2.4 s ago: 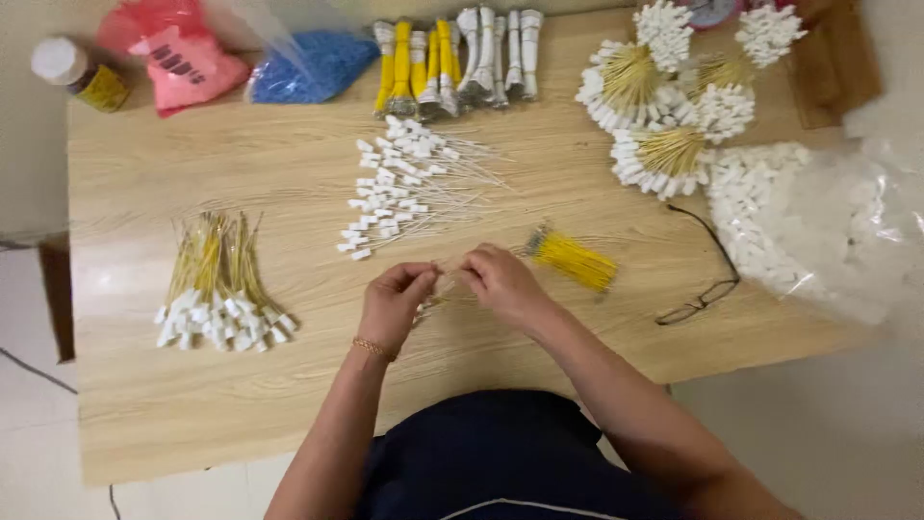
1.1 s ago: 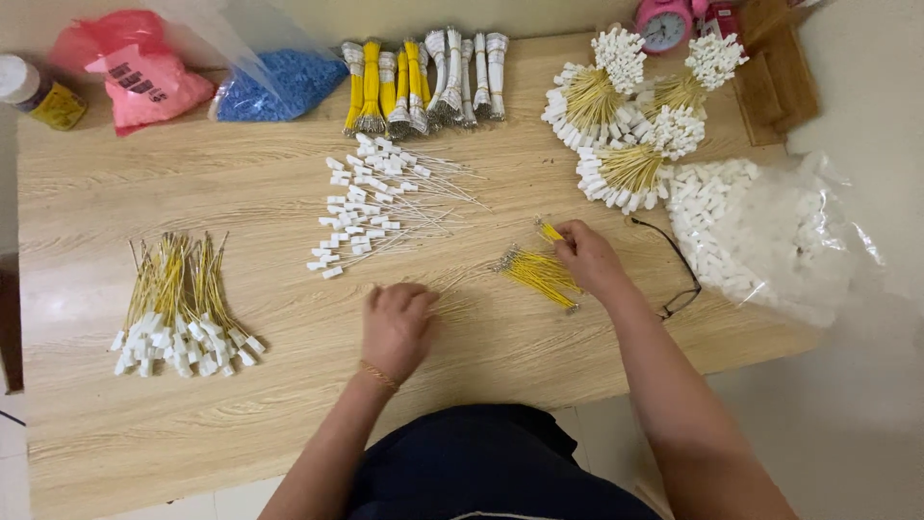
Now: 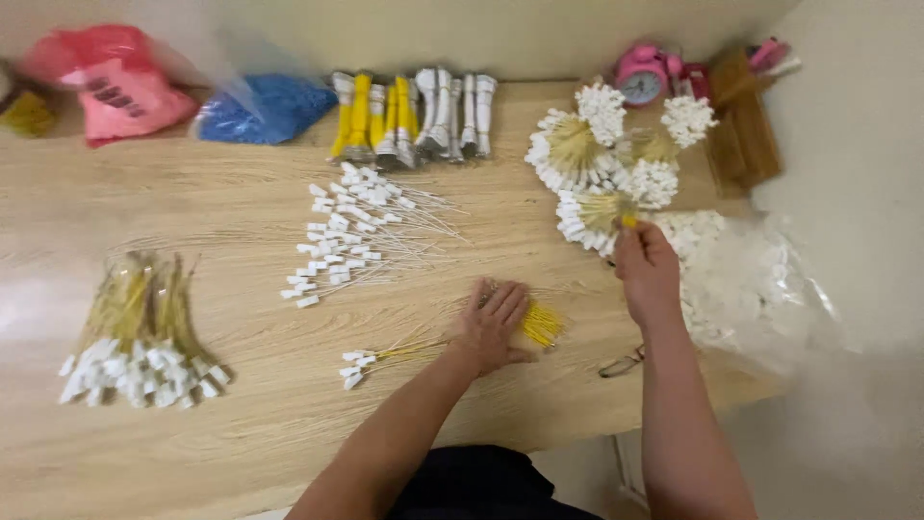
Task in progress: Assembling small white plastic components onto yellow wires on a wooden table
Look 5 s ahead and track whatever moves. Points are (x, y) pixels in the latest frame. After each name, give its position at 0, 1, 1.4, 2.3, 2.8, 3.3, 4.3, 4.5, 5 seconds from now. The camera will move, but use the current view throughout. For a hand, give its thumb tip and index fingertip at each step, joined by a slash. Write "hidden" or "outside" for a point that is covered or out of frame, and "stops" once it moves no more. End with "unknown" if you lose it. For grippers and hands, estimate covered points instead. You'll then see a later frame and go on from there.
small bunch of yellow wires: (630, 228) (440, 296) (419, 304) (414, 326) (408, 334) (408, 331) (435, 282) (418, 294) (403, 310)
white connector with wire: hidden (323, 292) (342, 311) (371, 331) (363, 339) (368, 336) (344, 338) (344, 338) hidden
white connector with wire: hidden hidden hidden hidden hidden hidden hidden (304, 286) (343, 310)
left hand: (530, 361)/(526, 299) (325, 303)/(319, 293) (344, 320)/(352, 309) (366, 334)/(371, 332) (345, 318)/(369, 325) (349, 312)/(374, 327) (313, 313)/(295, 292) (308, 293)/(304, 285) (352, 316)/(353, 305)
right hand: (632, 232)/(619, 233) (420, 301)/(425, 300) (402, 312)/(406, 311) (395, 340)/(398, 340) (384, 344)/(392, 338) (392, 346)/(394, 334) (429, 277)/(423, 285) (407, 297)/(414, 303) (389, 317)/(398, 323)

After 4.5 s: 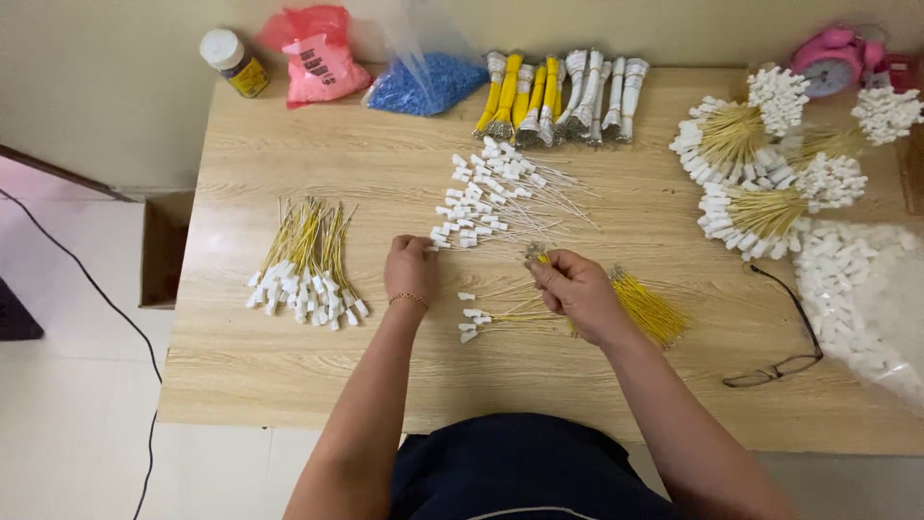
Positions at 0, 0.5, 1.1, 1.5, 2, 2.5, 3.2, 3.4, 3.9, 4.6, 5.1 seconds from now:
small bunch of yellow wires: (546, 263) (534, 273) (535, 276) (543, 270) (555, 259) (546, 273) (536, 276) (534, 279) (580, 250) (563, 260) (532, 274)
white connector with wire: (432, 247) (479, 263) (504, 275) (506, 276) (509, 280) (501, 277) (503, 282) (509, 288) (472, 294) (466, 298) hidden
white connector with wire: hidden hidden hidden hidden hidden hidden hidden hidden hidden (448, 249) (508, 274)
left hand: (434, 254)/(431, 246) (486, 272)/(488, 262) (504, 277)/(505, 278) (504, 279)/(506, 280) (507, 281)/(507, 283) (491, 267)/(500, 270) (494, 273)/(501, 272) (501, 279)/(506, 278) (479, 294)/(477, 290) (451, 259)/(449, 252) (509, 281)/(507, 269)
right hand: (535, 264)/(540, 272) (521, 277)/(526, 285) (522, 280)/(524, 284) (528, 278)/(530, 283) (541, 261)/(538, 277) (532, 283)/(538, 284) (526, 290)/(530, 293) (525, 288)/(534, 293) (566, 251)/(561, 258) (550, 261)/(552, 273) (528, 278)/(527, 286)

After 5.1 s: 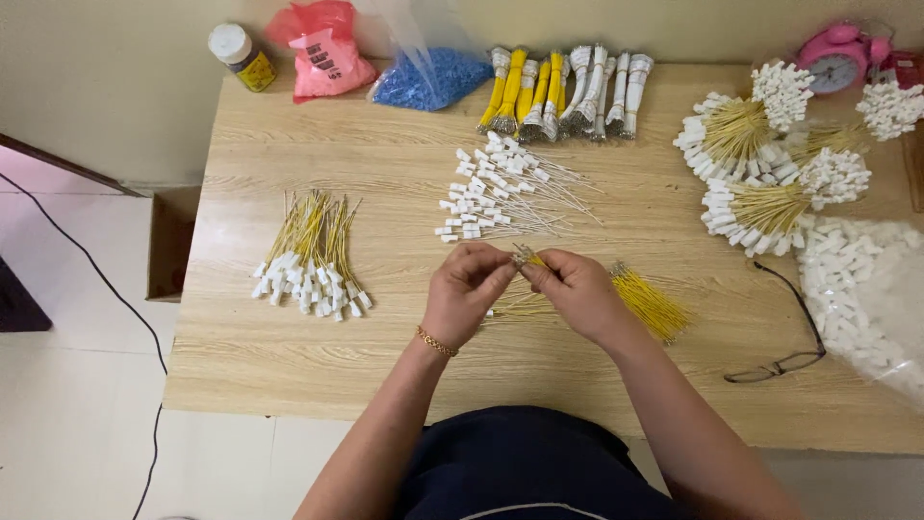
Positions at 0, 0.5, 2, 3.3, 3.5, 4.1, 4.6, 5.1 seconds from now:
small bunch of yellow wires: (534, 261) (547, 263) (549, 263) (528, 267) (578, 236) (555, 253) (535, 258) (542, 257)
white connector with wire: (510, 261) (514, 268) (509, 268) (507, 279) (475, 281) (471, 282) hidden hidden
white connector with wire: hidden hidden hidden hidden hidden (448, 242) (503, 258) (510, 266)
left hand: (511, 269)/(509, 257) (509, 269)/(509, 269) (504, 270)/(501, 254) (506, 283)/(502, 267) (481, 285)/(485, 273) (451, 252)/(451, 247) (507, 267)/(504, 255) (504, 265)/(503, 264)
right hand: (530, 266)/(529, 274) (526, 269)/(531, 274) (541, 274)/(541, 269) (520, 284)/(523, 282) (566, 240)/(558, 250) (551, 254)/(550, 271) (532, 260)/(532, 268) (533, 257)/(533, 268)

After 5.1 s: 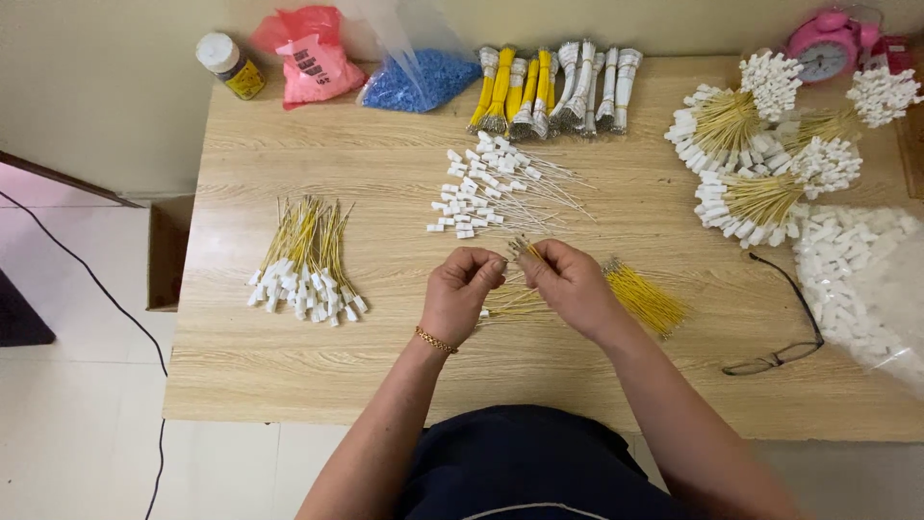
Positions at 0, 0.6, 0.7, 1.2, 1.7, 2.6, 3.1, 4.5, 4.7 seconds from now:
small bunch of yellow wires: (533, 254) (542, 259) (547, 257) (545, 259) (538, 260) (586, 225) (555, 246) (543, 255) (536, 258)
white connector with wire: (504, 264) (509, 265) (502, 260) (504, 269) (505, 269) (469, 284) hidden hidden hidden
white connector with wire: hidden hidden hidden hidden hidden (435, 229) (437, 227) (495, 259) (499, 261)
left hand: (497, 263)/(496, 263) (505, 262)/(506, 261) (500, 261)/(505, 258) (494, 267)/(501, 258) (496, 266)/(501, 256) (469, 257)/(466, 249) (472, 245)/(466, 239) (500, 262)/(498, 245) (506, 262)/(504, 248)
right hand: (524, 255)/(525, 265) (520, 269)/(521, 258) (528, 260)/(526, 254) (525, 271)/(530, 265) (525, 269)/(528, 270) (581, 228)/(572, 235) (544, 248)/(545, 257) (527, 267)/(531, 260) (522, 265)/(528, 259)

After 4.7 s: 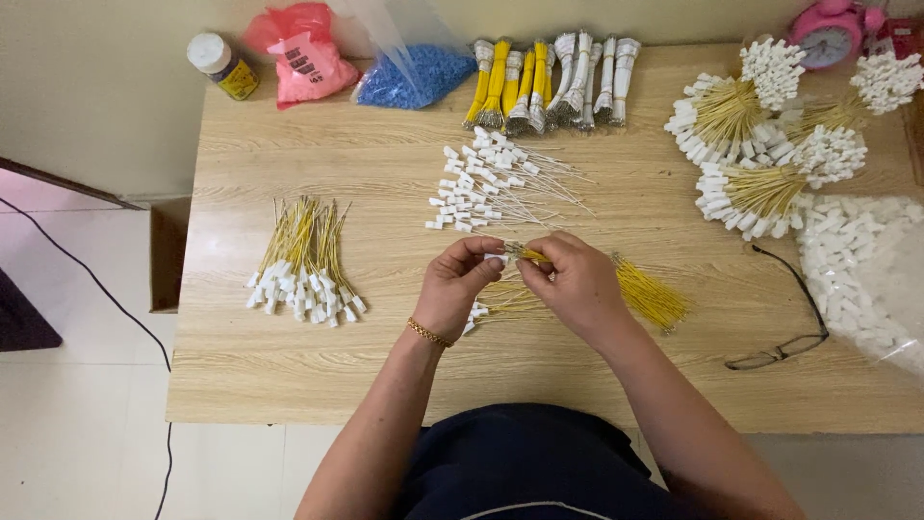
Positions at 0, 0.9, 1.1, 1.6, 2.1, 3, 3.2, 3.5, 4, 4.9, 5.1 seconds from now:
small bunch of yellow wires: (531, 256) (530, 259) (525, 261) (523, 260) (554, 241) (546, 245) (532, 249) (533, 250) (532, 250) (518, 262) (539, 247)
white connector with wire: (495, 259) (500, 264) (502, 265) (499, 275) (473, 270) hidden hidden hidden hidden hidden hidden
white connector with wire: hidden hidden hidden hidden (466, 227) (483, 235) (497, 252) (499, 255) (500, 255) (496, 273) (470, 272)
left hand: (502, 260)/(500, 245) (504, 264)/(500, 251) (498, 264)/(495, 253) (494, 276)/(496, 263) (466, 235)/(465, 223) (486, 240)/(490, 228) (484, 251)/(490, 240) (486, 256)/(494, 244) (489, 255)/(493, 245) (488, 275)/(490, 268) (477, 276)/(476, 270)
right hand: (517, 263)/(524, 256) (522, 268)/(525, 259) (517, 271)/(520, 264) (523, 266)/(522, 274) (557, 247)/(555, 253) (535, 251)/(539, 247) (522, 256)/(526, 252) (518, 261)/(524, 258) (517, 255)/(520, 255) (509, 272)/(516, 277) (528, 260)/(527, 275)

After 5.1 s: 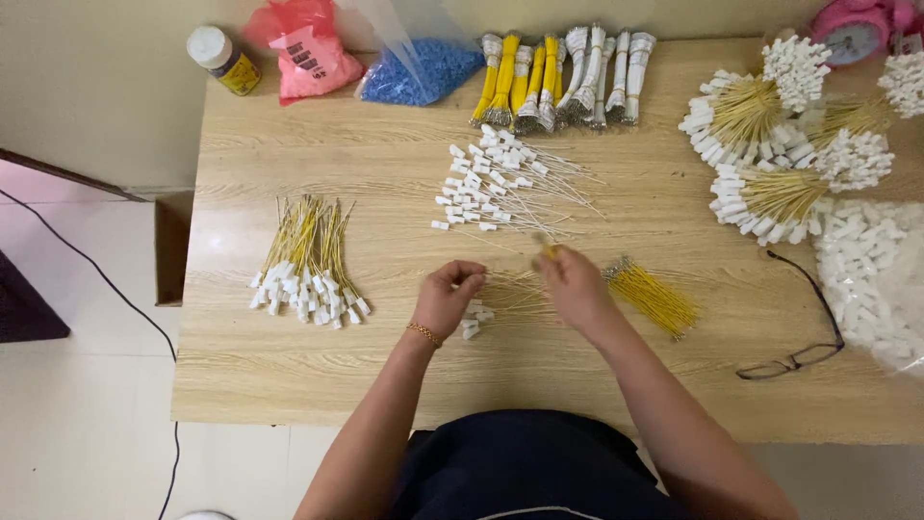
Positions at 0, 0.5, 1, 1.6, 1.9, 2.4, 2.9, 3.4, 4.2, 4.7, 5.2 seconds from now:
small bunch of yellow wires: (549, 251) (551, 242) (530, 258) (543, 260) (553, 257) (551, 255) (548, 257) (540, 254) (568, 238) (548, 250) (538, 253)
white connector with wire: (439, 225) (445, 228) (503, 254) (513, 263) (501, 259) (507, 257) (516, 261) (516, 263) (487, 276) hidden hidden
white connector with wire: hidden hidden hidden hidden hidden hidden hidden hidden (489, 226) (507, 235) (521, 252)
left hand: (484, 278)/(484, 272) (447, 236)/(444, 226) (506, 258)/(506, 247) (508, 261)/(510, 262) (503, 260)/(504, 247) (500, 258)/(502, 246) (510, 263)/(508, 253) (509, 266)/(508, 258) (493, 234)/(483, 224) (512, 241)/(511, 234) (517, 254)/(517, 252)
right hand: (538, 265)/(536, 280) (554, 249)/(548, 253) (530, 268)/(528, 268) (526, 272)/(529, 264) (539, 264)/(537, 264) (537, 260)/(536, 266) (534, 262)/(536, 268) (527, 267)/(531, 271) (567, 238)/(561, 244) (548, 252)/(545, 259) (540, 260)/(538, 260)

